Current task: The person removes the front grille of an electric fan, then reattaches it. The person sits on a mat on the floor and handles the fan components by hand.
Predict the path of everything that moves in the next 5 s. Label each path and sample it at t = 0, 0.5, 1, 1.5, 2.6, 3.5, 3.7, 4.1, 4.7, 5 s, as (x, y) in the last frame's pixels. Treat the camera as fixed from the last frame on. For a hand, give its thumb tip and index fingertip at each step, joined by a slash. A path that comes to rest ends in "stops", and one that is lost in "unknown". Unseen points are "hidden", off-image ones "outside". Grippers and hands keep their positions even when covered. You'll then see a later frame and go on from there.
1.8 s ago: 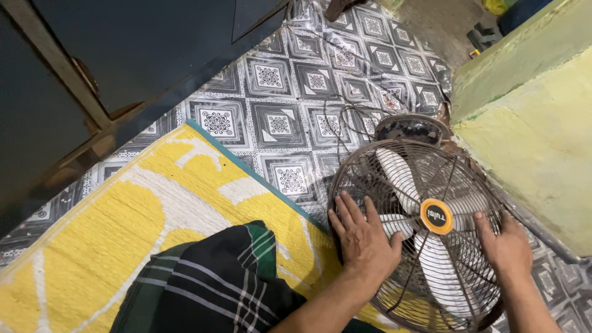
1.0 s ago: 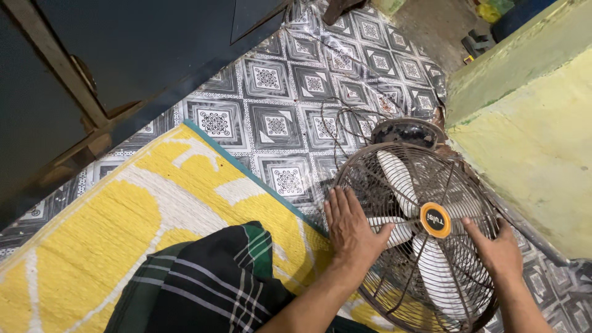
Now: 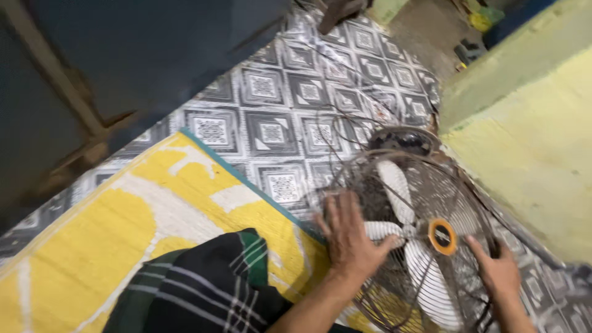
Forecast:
round wire front grille with orange badge: (437, 238) (435, 237) (424, 232) (419, 230) (430, 229) (433, 230) (431, 230) (431, 232) (432, 236) (432, 238)
electric fan with white blades: (409, 231) (409, 231) (409, 231) (409, 231) (409, 231) (409, 231) (409, 231) (421, 233) (419, 235) (417, 236)
left hand: (394, 239)/(344, 195) (388, 230)/(326, 196) (363, 211)/(318, 191) (363, 218)/(323, 193) (362, 214)/(333, 188) (369, 219)/(343, 194) (370, 220)/(343, 195) (370, 218)/(332, 192) (359, 215)/(332, 198) (358, 208)/(328, 194)
right hand: (468, 238)/(494, 238) (467, 237)/(496, 234) (471, 235)/(506, 236) (455, 232)/(492, 227) (484, 228)/(517, 228) (482, 230)/(512, 230) (475, 232)/(502, 232) (468, 232)/(488, 234) (469, 232)/(491, 233) (468, 232)/(497, 235)

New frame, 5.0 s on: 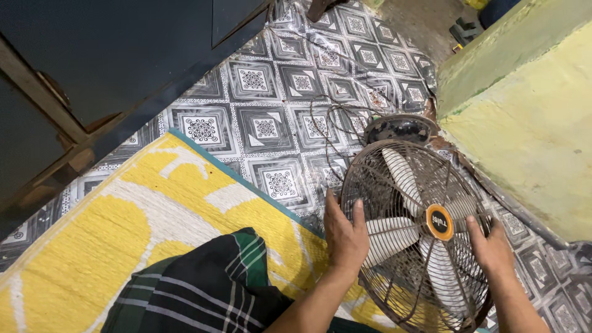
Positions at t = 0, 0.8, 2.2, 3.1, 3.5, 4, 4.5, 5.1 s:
round wire front grille with orange badge: (435, 225) (434, 217) (405, 178) (407, 173) (423, 213) (441, 217) (446, 225) (441, 219)
electric fan with white blades: (420, 225) (390, 208) (352, 184) (354, 179) (375, 195) (469, 221) (508, 248) (493, 246)
left hand: (359, 199)/(328, 186) (411, 223)/(396, 184) (406, 220)/(402, 189) (408, 221)/(404, 188) (396, 210)/(387, 175) (399, 215)/(388, 180) (387, 225)/(385, 198) (387, 214)/(383, 186)
right hand: (471, 217)/(500, 218) (456, 221)/(468, 209) (437, 216)/(433, 207) (435, 211)/(432, 203) (448, 220)/(458, 212) (447, 223)/(480, 212) (464, 226)/(497, 214) (462, 224)/(489, 214)

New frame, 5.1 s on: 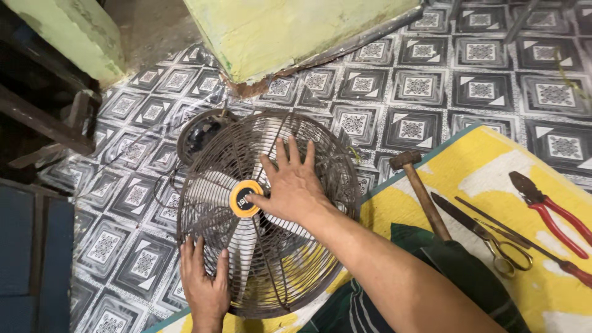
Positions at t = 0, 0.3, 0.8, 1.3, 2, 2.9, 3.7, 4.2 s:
electric fan with white blades: (262, 203) (261, 204) (258, 204) (253, 203) stops
left hand: (224, 252)/(200, 238) (224, 250)/(200, 237) (223, 251)/(196, 237) (219, 247)/(192, 234) (214, 245)/(191, 230) (227, 315)/(207, 250) (239, 330)/(231, 257) (239, 321)/(238, 255)
right hand: (250, 199)/(266, 155) (250, 196)/(267, 153) (248, 197)/(266, 153) (247, 192)/(263, 153) (246, 191)/(262, 153) (247, 192)/(262, 153) (251, 195)/(263, 155) (256, 186)/(269, 151)

